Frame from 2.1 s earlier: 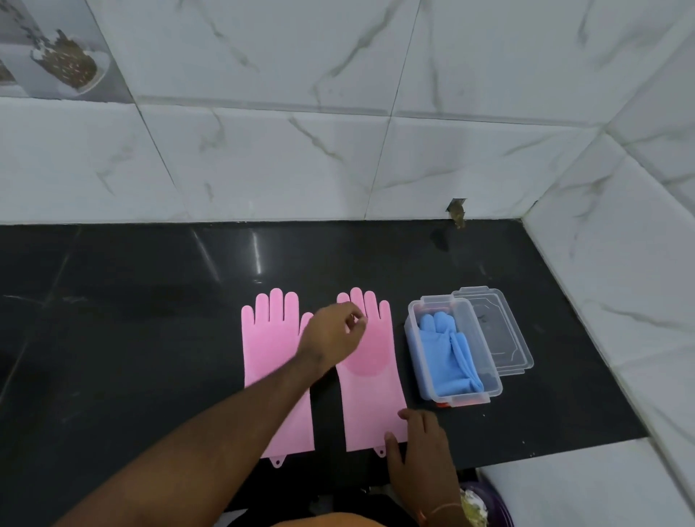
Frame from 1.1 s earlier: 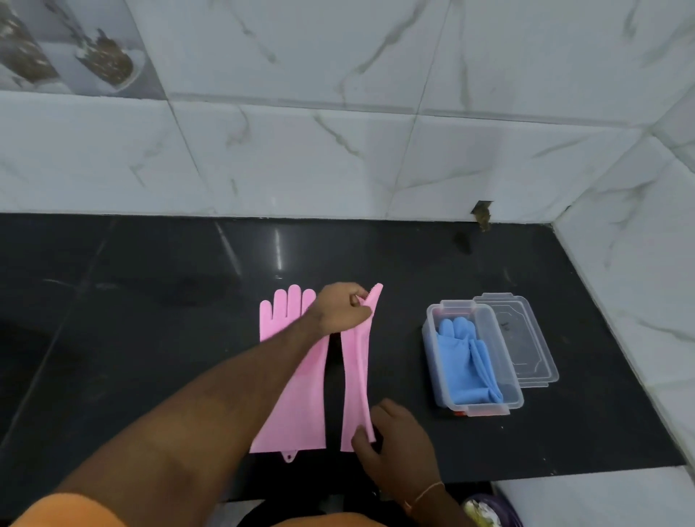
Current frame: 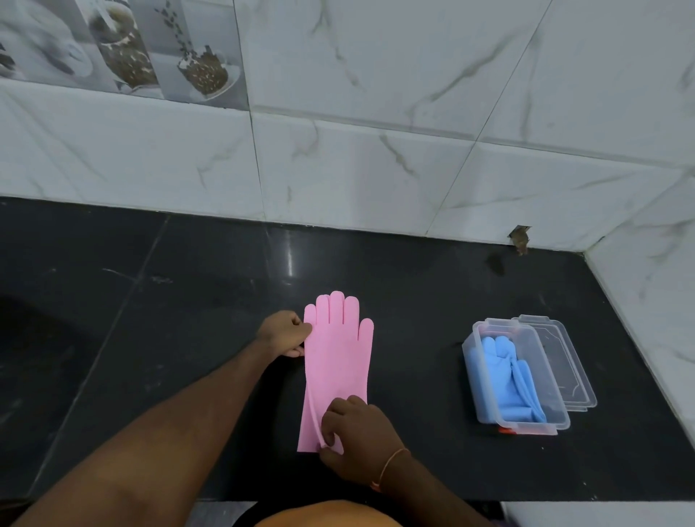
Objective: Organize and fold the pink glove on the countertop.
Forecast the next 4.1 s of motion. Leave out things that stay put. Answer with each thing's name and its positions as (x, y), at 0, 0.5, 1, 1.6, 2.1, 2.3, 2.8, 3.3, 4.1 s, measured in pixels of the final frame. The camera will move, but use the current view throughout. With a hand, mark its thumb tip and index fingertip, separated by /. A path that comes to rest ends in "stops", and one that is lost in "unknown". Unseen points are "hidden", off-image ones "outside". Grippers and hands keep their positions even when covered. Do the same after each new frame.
pink rubber glove: (338, 367) (335, 375) (335, 373) (337, 371) (338, 371) (339, 372) (340, 380) (345, 349) (344, 348)
left hand: (303, 327)/(302, 336) (307, 323)/(307, 328) (313, 313)/(308, 320) (312, 317)/(308, 324) (297, 368)/(306, 361) (347, 342)/(343, 331) (372, 325)/(358, 313) (305, 349)/(298, 361) (334, 349)/(336, 344)
right hand: (316, 446)/(326, 438) (339, 388)/(342, 380) (374, 348)/(376, 354) (376, 346)/(378, 352) (370, 384)/(369, 381) (368, 402)/(358, 389) (365, 413)/(361, 405) (375, 363)/(376, 371) (361, 353)/(372, 355)

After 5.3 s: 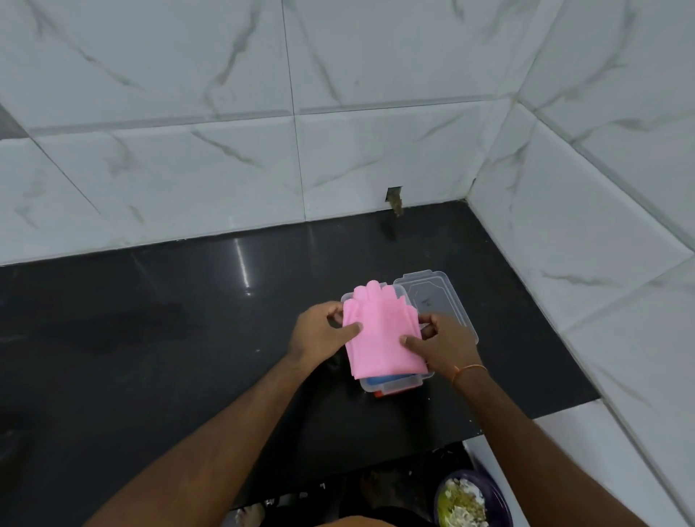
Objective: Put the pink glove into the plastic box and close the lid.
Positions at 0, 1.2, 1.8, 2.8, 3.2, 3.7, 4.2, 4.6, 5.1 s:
pink rubber glove: (382, 332) (373, 344) (313, 342) (262, 356) stops
clear plastic box: (387, 348) (389, 338) (308, 339) (259, 356) (264, 360) stops
clear plastic lid: (438, 306) (438, 306) (438, 306) (438, 306) (438, 306) (438, 306) (438, 312) (435, 315) (395, 290)
left hand: (359, 325)/(352, 319) (372, 324)/(380, 320) (293, 338)/(272, 342) (189, 351)/(197, 330) (194, 343)/(205, 325) (282, 286)/(286, 264) (413, 287)/(415, 262) (400, 278)/(402, 283) (355, 256)/(365, 265)
right hand: (400, 335)/(415, 323) (370, 349)/(366, 329) (331, 348)/(321, 326) (289, 326)/(297, 305) (290, 325)/(301, 306) (365, 328)/(372, 313) (458, 355)/(461, 354) (462, 356)/(454, 357) (438, 317)/(430, 323)

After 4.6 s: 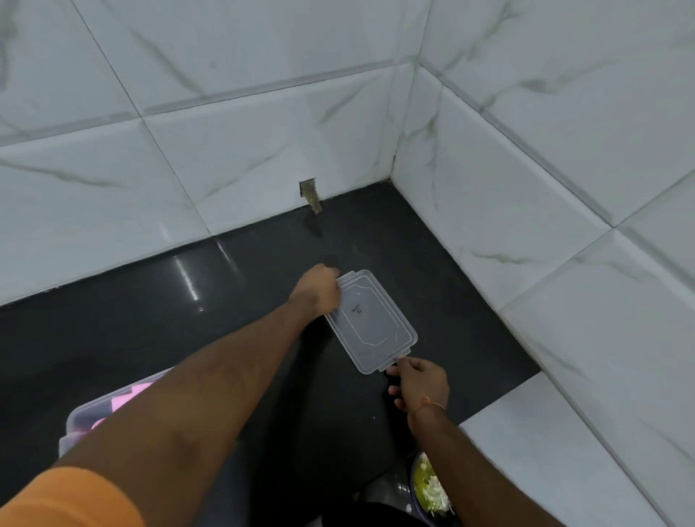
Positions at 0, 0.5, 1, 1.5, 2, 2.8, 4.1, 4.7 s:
clear plastic lid: (369, 322) (321, 306) (220, 315) (131, 388) (156, 418) (166, 419) (150, 428) (156, 404)
left hand: (326, 287)/(330, 292) (266, 276)/(281, 282) (127, 320)/(140, 298) (33, 430)/(35, 427) (71, 470)/(65, 454) (92, 463)/(86, 443) (101, 437)/(84, 389) (122, 412)/(113, 369)
right hand: (403, 361)/(395, 364) (369, 329)/(362, 338) (277, 321)/(271, 327) (186, 379)/(198, 367) (203, 400)/(211, 382) (200, 404)/(236, 374) (149, 411)/(152, 360) (146, 402)/(150, 356)

